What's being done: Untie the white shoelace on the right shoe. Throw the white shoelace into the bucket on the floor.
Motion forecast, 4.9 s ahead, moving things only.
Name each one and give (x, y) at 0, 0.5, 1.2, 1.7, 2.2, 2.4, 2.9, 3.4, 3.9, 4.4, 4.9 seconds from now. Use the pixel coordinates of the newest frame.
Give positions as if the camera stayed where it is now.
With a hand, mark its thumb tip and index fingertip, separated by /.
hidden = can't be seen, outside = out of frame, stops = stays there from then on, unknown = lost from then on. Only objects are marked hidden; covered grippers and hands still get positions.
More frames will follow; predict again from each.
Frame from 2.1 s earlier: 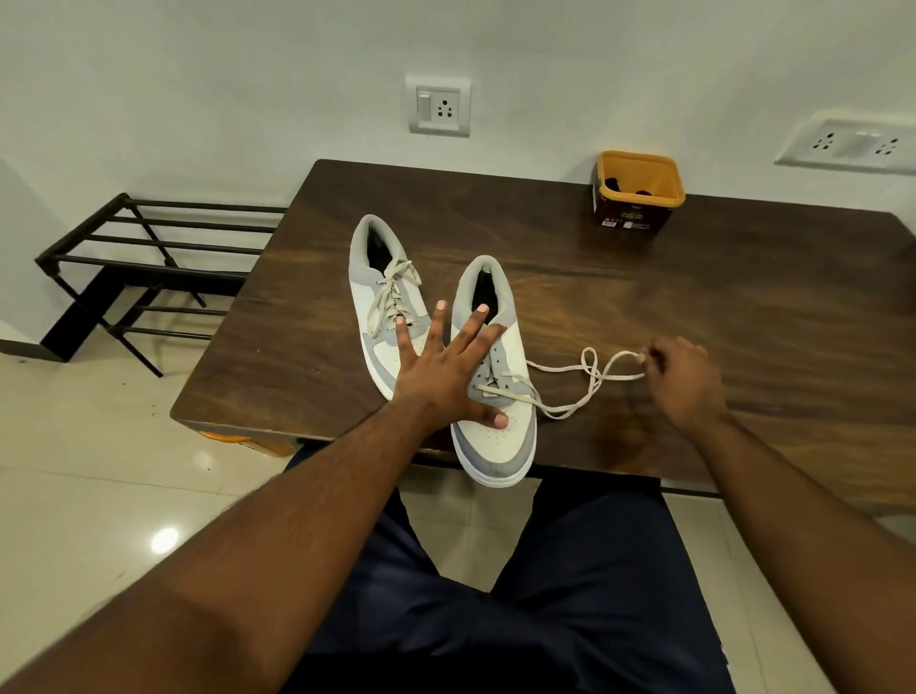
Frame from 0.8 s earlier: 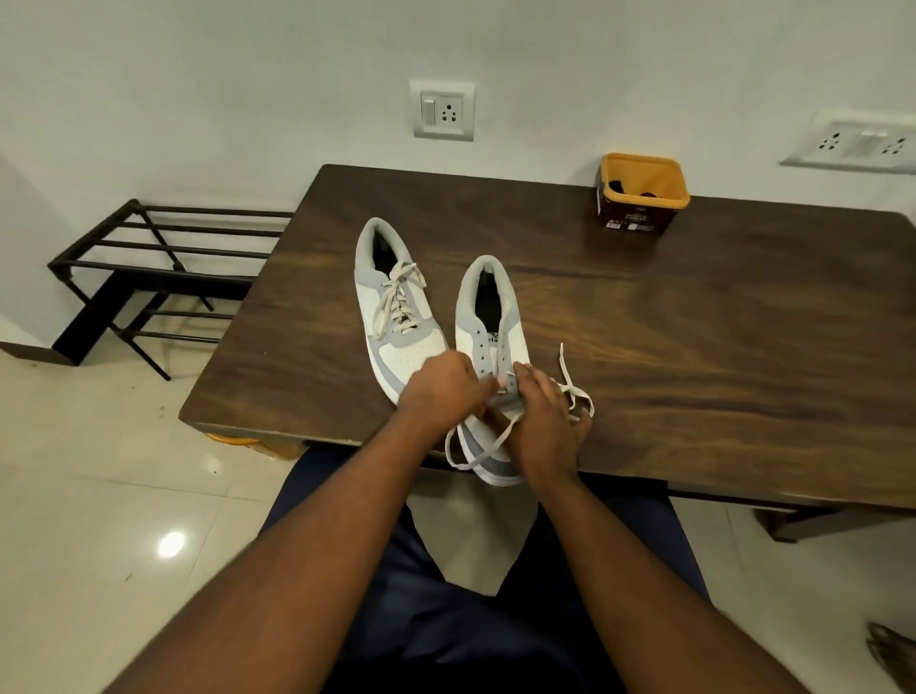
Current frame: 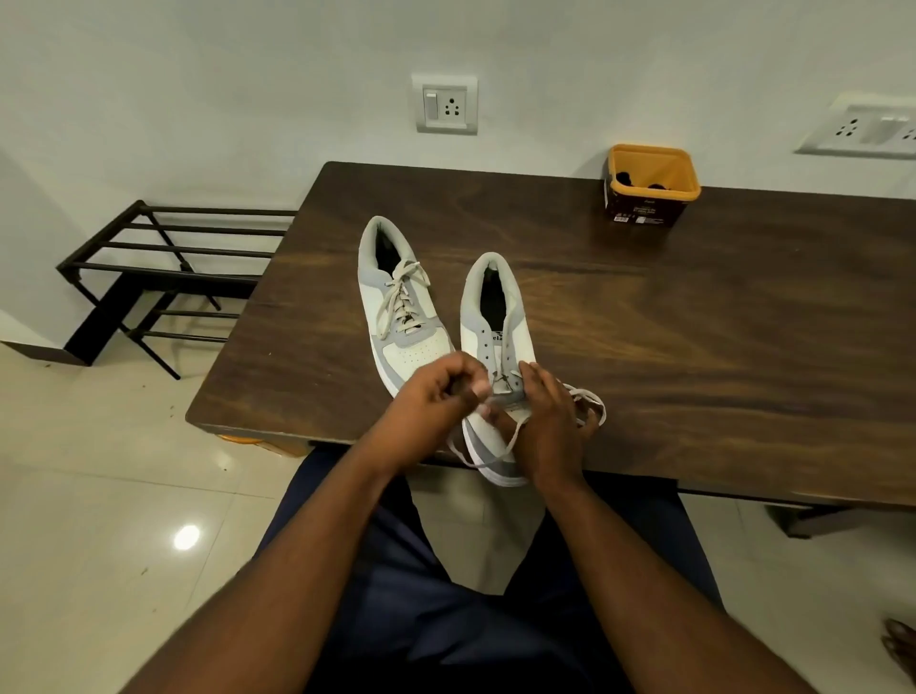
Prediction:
white shoelace: (518, 425) (512, 422) (518, 420) (503, 398) (364, 243) (237, 200) outside (60, 263) (192, 393) hidden hidden
left hand: (487, 383)/(492, 392) (480, 377)/(474, 379) (480, 360)/(466, 376) (473, 379)/(468, 391) (383, 257)/(367, 248) (269, 202)/(255, 175) (22, 164)/(16, 150) (74, 256)/(75, 250) (163, 307)/(167, 300) (347, 223)/(348, 210) (579, 279)/(568, 228)
right hand: (485, 401)/(525, 358) (486, 403)/(525, 361) (488, 405)/(519, 365) (518, 391)/(515, 381) (363, 211)/(350, 210) (227, 151)/(207, 138) (120, 287)/(133, 252) (125, 278)/(123, 275) (208, 309)/(195, 297) (355, 211)/(350, 197) (597, 232)/(595, 218)

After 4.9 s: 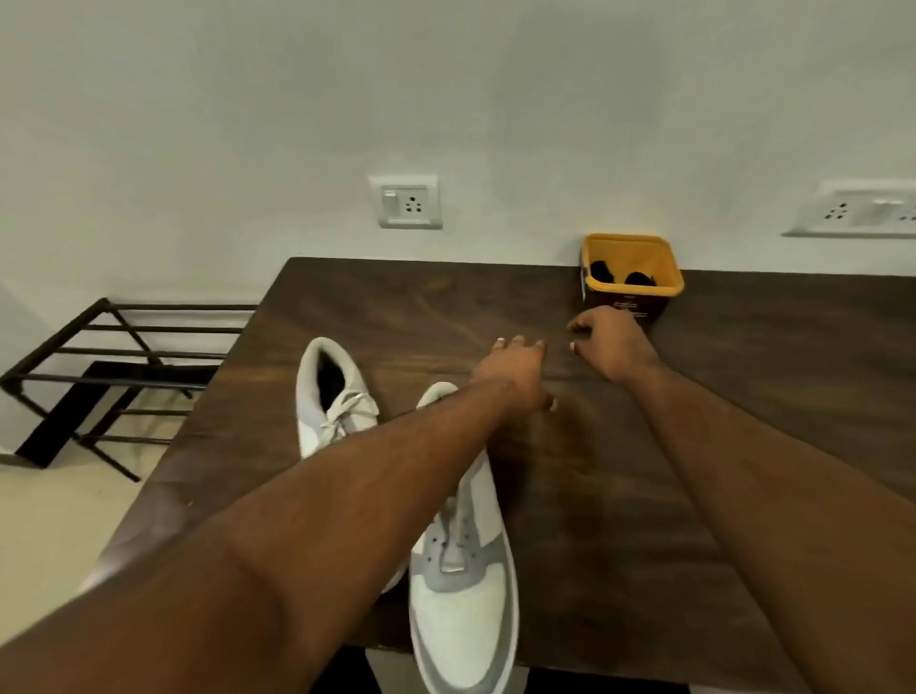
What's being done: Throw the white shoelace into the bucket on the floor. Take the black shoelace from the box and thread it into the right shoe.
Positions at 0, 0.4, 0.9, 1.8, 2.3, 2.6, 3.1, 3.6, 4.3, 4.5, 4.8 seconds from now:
black shoelace: (640, 279) (640, 279) (640, 279) (640, 279) (657, 483) (662, 494) (572, 368) (502, 494) (484, 455) (484, 452) (467, 474)
orange and brown plastic box: (630, 275) (630, 275) (629, 277) (670, 473) (684, 507) (696, 518) (693, 558) stops
left hand: (553, 403)/(539, 338) (584, 436)/(573, 355) (577, 430)/(575, 351) (610, 446)/(598, 434) (629, 475)/(597, 449) (638, 474)/(601, 450) (547, 410)/(578, 425) (314, 491)/(351, 500) (236, 407)/(257, 410) (241, 403)/(261, 408) (110, 430)/(140, 432)
right hand: (572, 345)/(569, 326) (621, 341)/(615, 317) (639, 293)/(621, 282) (704, 547)/(672, 539) (692, 508)/(683, 488) (693, 510)/(685, 496) (620, 413)/(597, 389) (497, 544)/(473, 545) (468, 459)/(435, 464) (542, 454)/(491, 486) (596, 461)/(581, 479)

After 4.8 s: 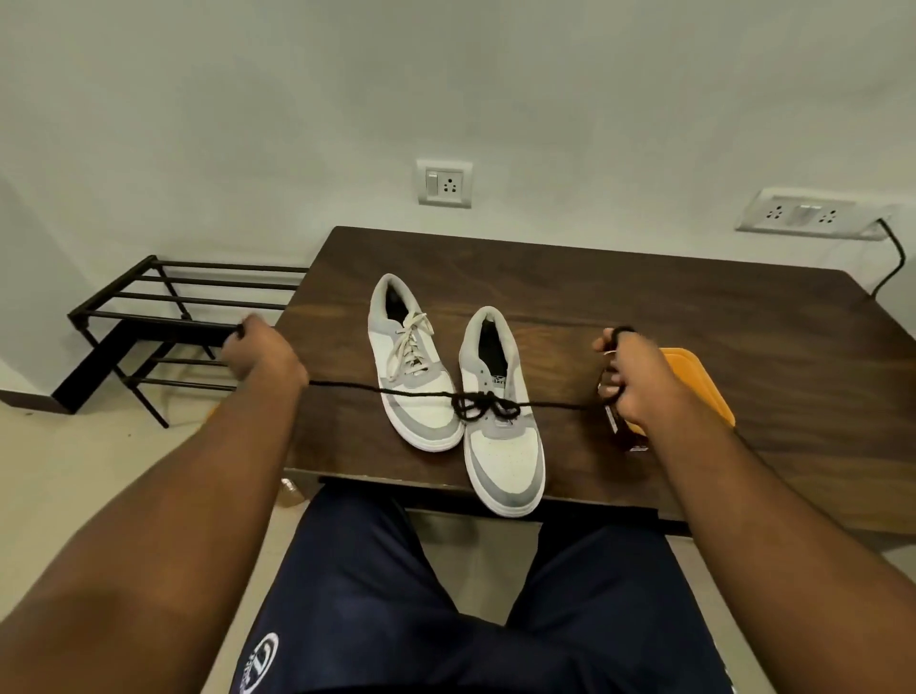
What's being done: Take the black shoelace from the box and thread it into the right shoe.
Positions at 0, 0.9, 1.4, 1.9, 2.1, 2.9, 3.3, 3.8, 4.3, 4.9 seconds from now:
black shoelace: (484, 405) (501, 421) (504, 428) (479, 386) (463, 364) (515, 419) (486, 409) (382, 430) stops
left hand: (256, 312)/(268, 321) (499, 456)/(495, 400) (510, 407)/(509, 401) (397, 280)/(415, 280) (323, 219)/(345, 224) (513, 386)/(515, 392) (463, 364)/(472, 364) (521, 396)/(515, 384) (503, 467)/(499, 469) (499, 420)/(503, 417)
right hand: (604, 340)/(595, 347) (566, 404)/(545, 402) (514, 425)/(505, 422) (547, 438)/(564, 445) (576, 434)/(575, 439) (537, 395)/(532, 395) (538, 409)/(538, 413) (520, 366)/(510, 354) (571, 358)/(578, 346) (533, 413)/(535, 415)

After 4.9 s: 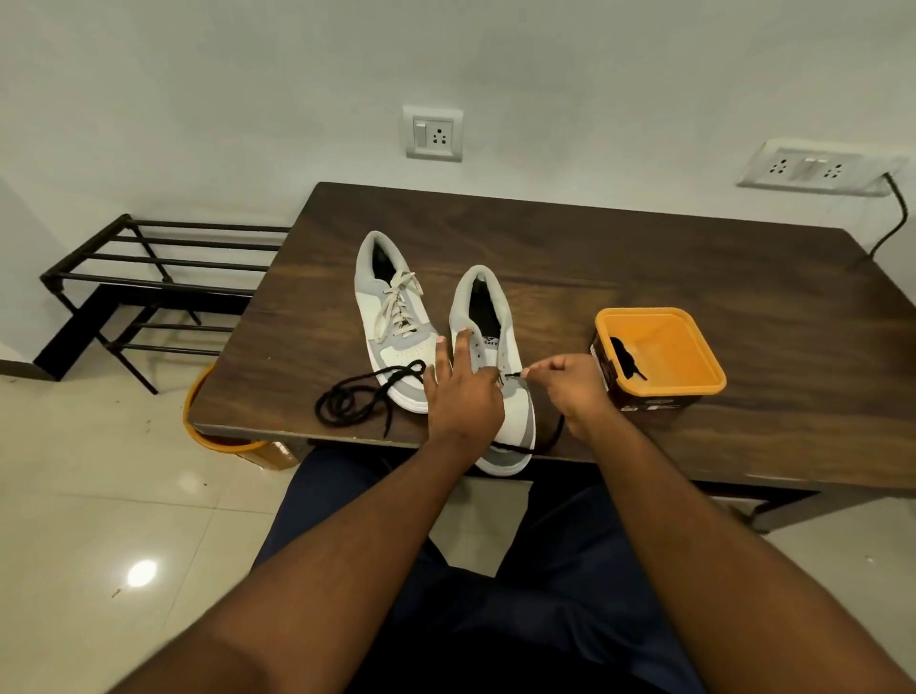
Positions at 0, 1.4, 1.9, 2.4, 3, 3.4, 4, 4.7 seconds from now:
black shoelace: (375, 395) (374, 394) (373, 393) (477, 380) (388, 388) (387, 390) (486, 344) (492, 356)
left hand: (490, 381)/(494, 379) (497, 370)/(499, 371) (483, 359)/(484, 353) (430, 180)/(446, 173) (488, 340)/(486, 336) (496, 355)/(490, 360) (475, 215)/(448, 193) (478, 304)/(474, 304)
right hand: (524, 374)/(526, 376) (504, 390)/(511, 373) (498, 392)/(510, 379) (497, 397)/(510, 387) (487, 376)/(512, 382) (509, 369)/(515, 381) (504, 380)/(509, 385) (505, 380)/(512, 389)

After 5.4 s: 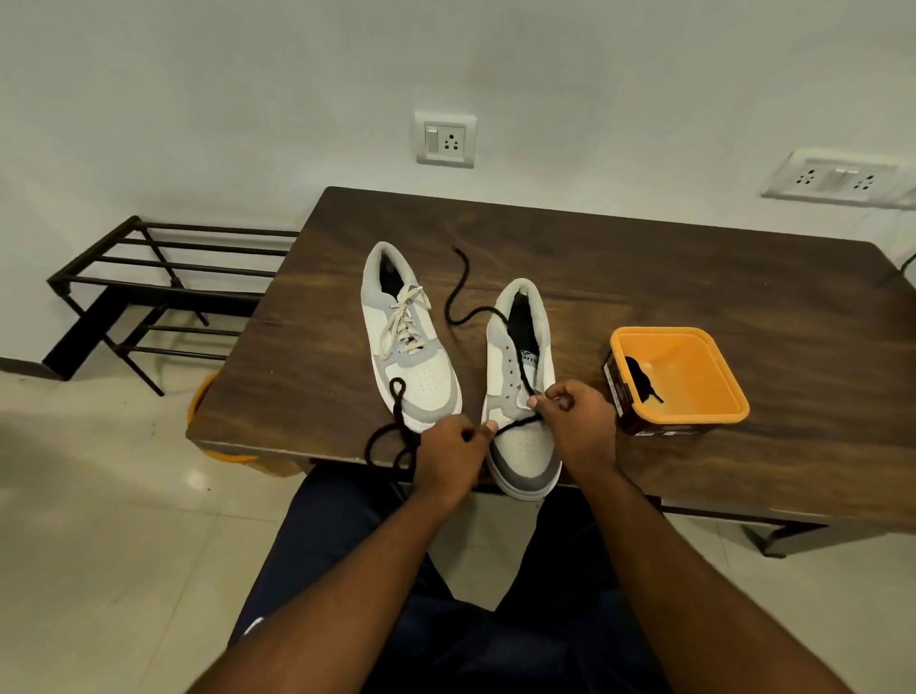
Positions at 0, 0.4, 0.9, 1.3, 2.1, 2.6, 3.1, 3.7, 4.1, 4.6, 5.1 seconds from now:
black shoelace: (501, 426) (470, 342) (486, 399) (471, 387) (491, 393) (501, 423) (505, 437) stops
left hand: (493, 418)/(480, 445) (397, 232)/(406, 216) (477, 353)/(495, 352) (370, 370)/(374, 370) (460, 377)/(449, 347) (505, 384)/(507, 382) (519, 394)/(515, 387) (485, 396)/(491, 398) (490, 397)/(494, 404) (494, 405)/(494, 415) (500, 402)/(492, 387)
right hand: (531, 398)/(543, 403) (544, 402)/(537, 397) (499, 375)/(487, 362) (564, 376)/(561, 377) (545, 387)/(542, 374) (524, 392)/(525, 387) (521, 381)/(515, 387) (536, 392)/(524, 389) (516, 392)/(519, 411) (514, 403)/(516, 417) (523, 403)/(508, 400)

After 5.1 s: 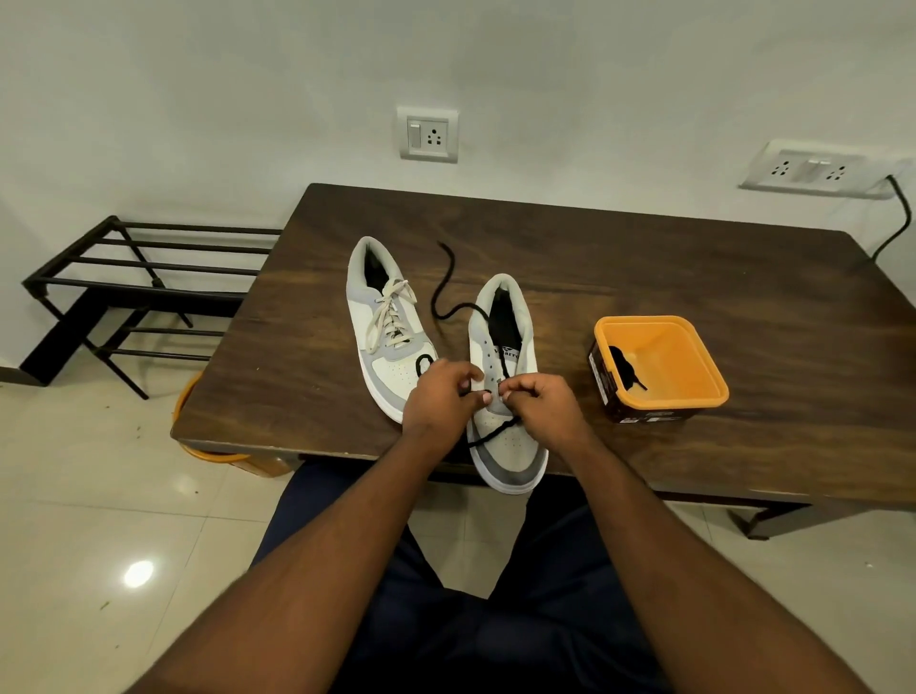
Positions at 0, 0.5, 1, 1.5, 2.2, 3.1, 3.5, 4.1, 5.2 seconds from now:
black shoelace: (495, 428) (498, 426) (510, 376) (511, 371) (517, 352) (516, 342) (499, 341) (502, 337) (509, 335)
left hand: (488, 393)/(479, 379) (496, 413)/(490, 358) (505, 416)/(489, 357) (518, 380)/(485, 354) (521, 384)/(493, 343) (521, 388)/(495, 350) (523, 385)/(493, 347) (510, 385)/(484, 345) (546, 416)/(474, 343)
right hand: (510, 394)/(495, 391) (504, 384)/(502, 393) (542, 299)/(534, 296) (517, 353)/(503, 331) (589, 175)/(590, 167) (559, 190)/(555, 188) (511, 369)/(504, 362) (509, 300)/(505, 293) (495, 269)/(499, 274)

